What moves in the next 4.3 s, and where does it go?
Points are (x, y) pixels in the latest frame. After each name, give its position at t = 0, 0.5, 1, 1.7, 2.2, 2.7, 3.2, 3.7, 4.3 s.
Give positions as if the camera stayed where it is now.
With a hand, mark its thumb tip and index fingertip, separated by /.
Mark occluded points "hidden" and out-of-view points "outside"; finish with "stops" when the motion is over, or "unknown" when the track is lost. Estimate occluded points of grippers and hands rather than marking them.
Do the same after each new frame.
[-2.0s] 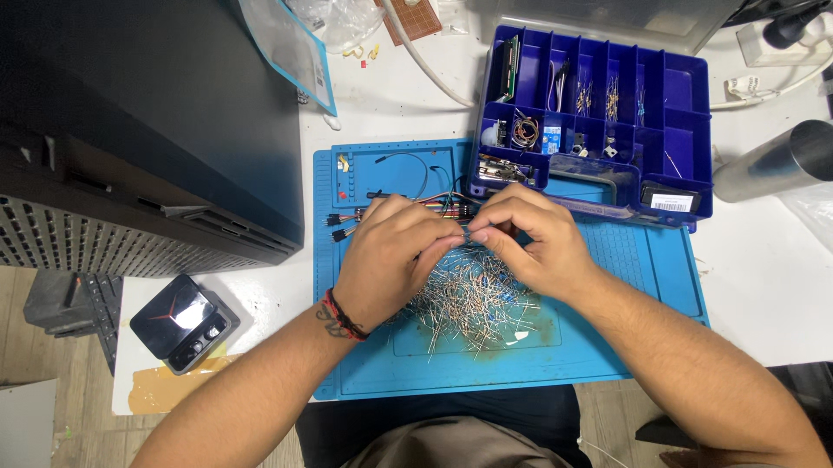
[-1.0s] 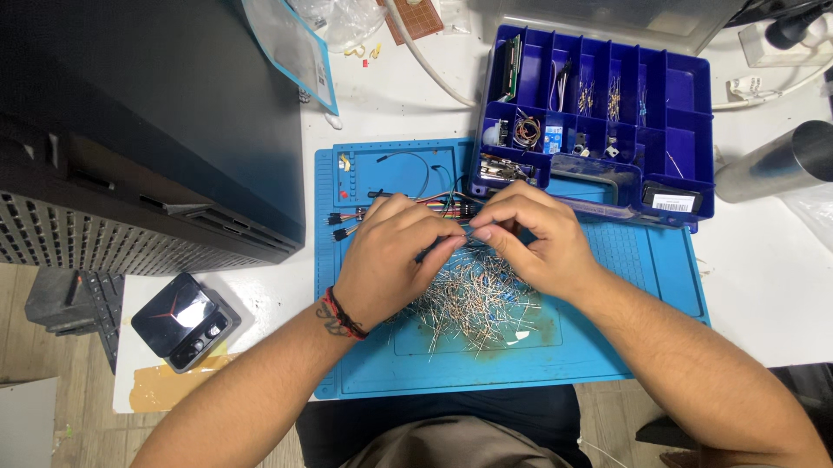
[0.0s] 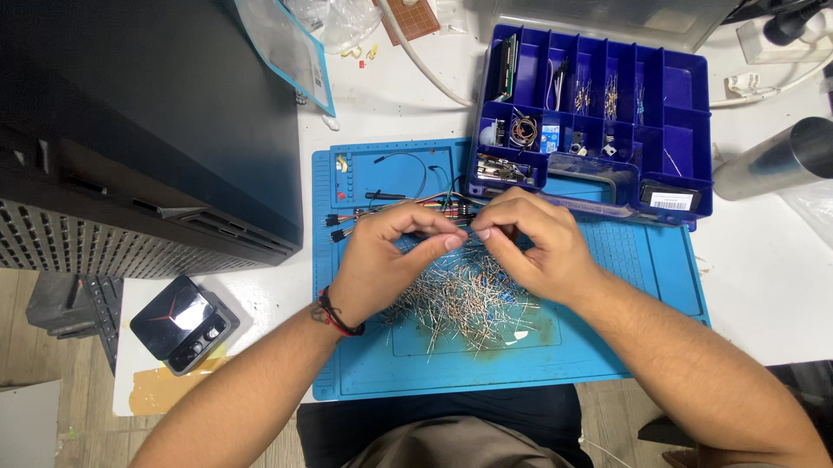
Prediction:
left hand: (462, 238)/(459, 226) (467, 247)/(463, 234) (464, 247)/(467, 242) (466, 251)/(470, 240) (462, 247)/(465, 246) (459, 241)/(465, 240) (460, 244)/(457, 238) (458, 243)/(449, 241) (455, 230)/(456, 224)
right hand: (479, 225)/(475, 229) (473, 238)/(473, 238) (469, 244)/(475, 243) (474, 238)/(478, 240) (470, 245)/(472, 245) (471, 241)/(478, 243) (470, 235)/(471, 235) (470, 239)/(467, 239) (476, 226)/(480, 217)

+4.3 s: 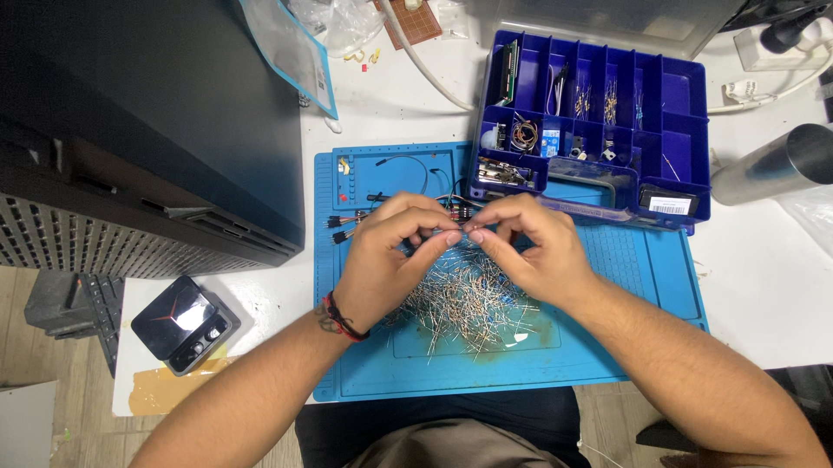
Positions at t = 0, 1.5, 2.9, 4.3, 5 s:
left hand: (456, 232)/(457, 226) (457, 239)/(469, 233) (460, 241)/(470, 223) (224, 360)/(146, 324) (223, 357)/(183, 312)
right hand: (477, 228)/(481, 219) (461, 259)/(460, 207) (522, 202)/(522, 209) (522, 186)/(512, 184) (512, 202)/(499, 195)

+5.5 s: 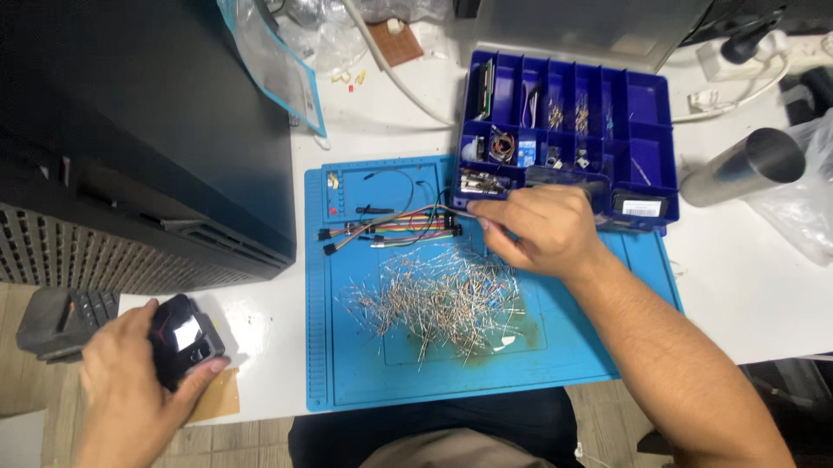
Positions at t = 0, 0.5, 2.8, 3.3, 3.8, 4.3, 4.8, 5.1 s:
small resistor with wire leads: hidden hidden hidden hidden (404, 255) (425, 247) (423, 249) (420, 252)
right hand: (486, 214)/(475, 208) (486, 212)/(474, 207) (466, 238)/(453, 227) (423, 308)/(424, 273) (413, 261)/(411, 259) (427, 243)/(427, 249) (426, 246)/(426, 248) (425, 250)/(422, 249)

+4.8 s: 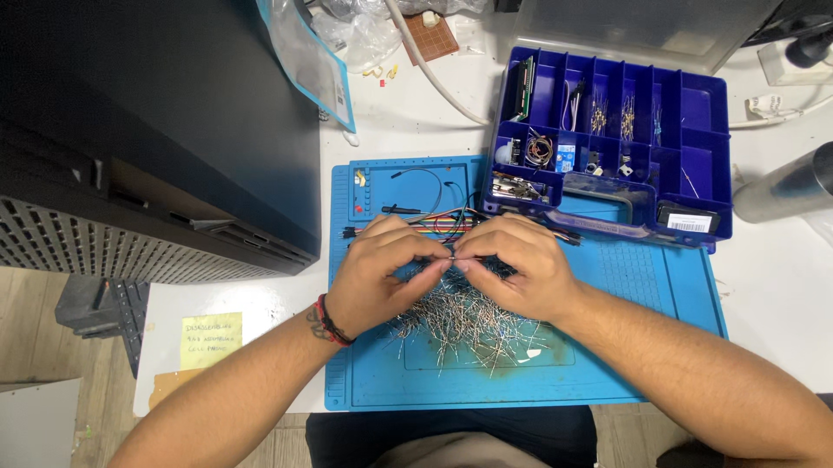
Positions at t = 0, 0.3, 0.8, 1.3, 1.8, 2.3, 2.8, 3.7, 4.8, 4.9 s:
right hand: (456, 256)/(455, 258) (454, 260)/(451, 259) (465, 250)/(459, 253) (450, 256)/(448, 253) (455, 251)/(459, 249) (455, 252)/(456, 252) (455, 250)/(454, 247) (461, 245)/(461, 243) (654, 101)/(659, 95) (649, 100)/(656, 94)

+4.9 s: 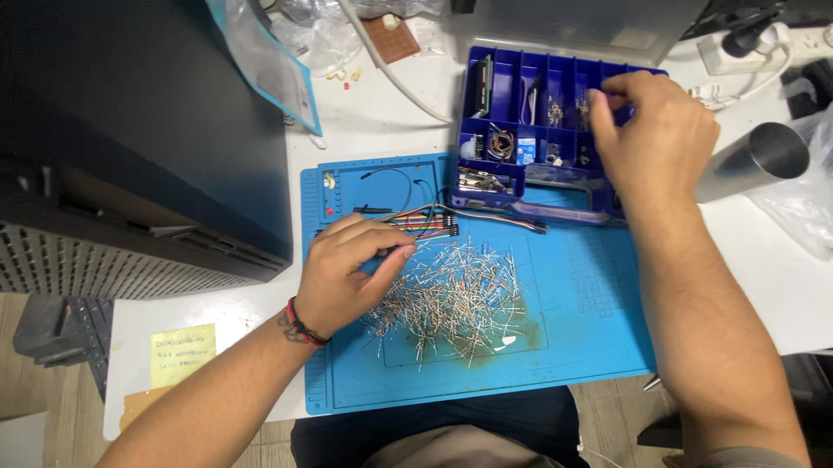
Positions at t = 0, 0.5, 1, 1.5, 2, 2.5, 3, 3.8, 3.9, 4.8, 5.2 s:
small resistor with wire leads: hidden hidden hidden hidden hidden (438, 280) (434, 273) (429, 261) (430, 257) (431, 261) (433, 263)
left hand: (412, 248)/(410, 246) (412, 283)/(427, 259) (416, 283)/(410, 278) (424, 293)/(417, 281) (420, 287)/(413, 282) (429, 281)/(426, 264) (426, 274)/(424, 269) (418, 263)/(419, 257) (414, 258)/(417, 251) (417, 260)/(427, 252) (425, 264)/(426, 257)
right hand: (600, 94)/(605, 88) (488, 208)/(510, 211) (445, 276)/(459, 262) (443, 276)/(459, 274) (439, 288)/(448, 284) (438, 269)/(438, 277) (439, 268)/(441, 271) (440, 250)/(435, 257) (448, 245)/(442, 251) (437, 252)/(435, 256) (440, 252)/(438, 258)

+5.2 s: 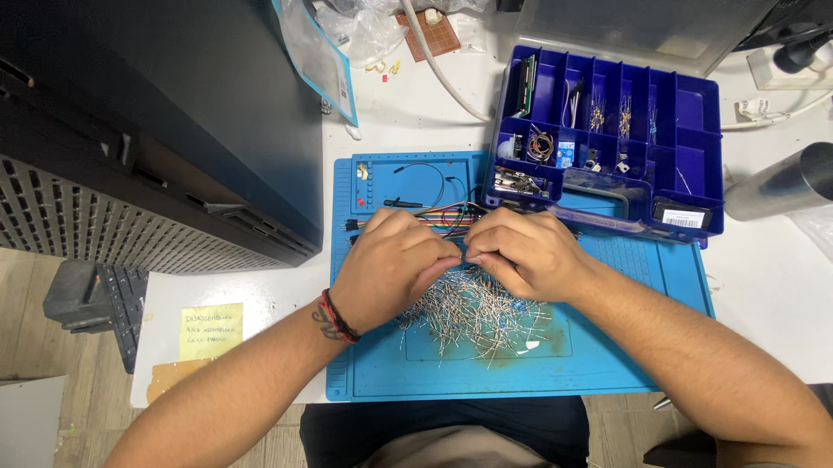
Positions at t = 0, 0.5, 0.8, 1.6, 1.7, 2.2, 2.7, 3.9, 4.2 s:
left hand: (457, 260)/(458, 253) (455, 262)/(459, 253) (456, 265)/(459, 255) (454, 264)/(458, 256) (455, 263)/(460, 254) (437, 237)/(442, 231) (434, 235)/(438, 230) (405, 230)/(434, 218) (408, 227)/(435, 215)
right hand: (473, 249)/(471, 255) (477, 253)/(473, 256) (468, 259)/(463, 252) (467, 259)/(466, 256) (469, 260)/(471, 257) (537, 184)/(549, 194) (615, 109)/(625, 81) (455, 305)/(458, 293) (462, 297)/(466, 294)

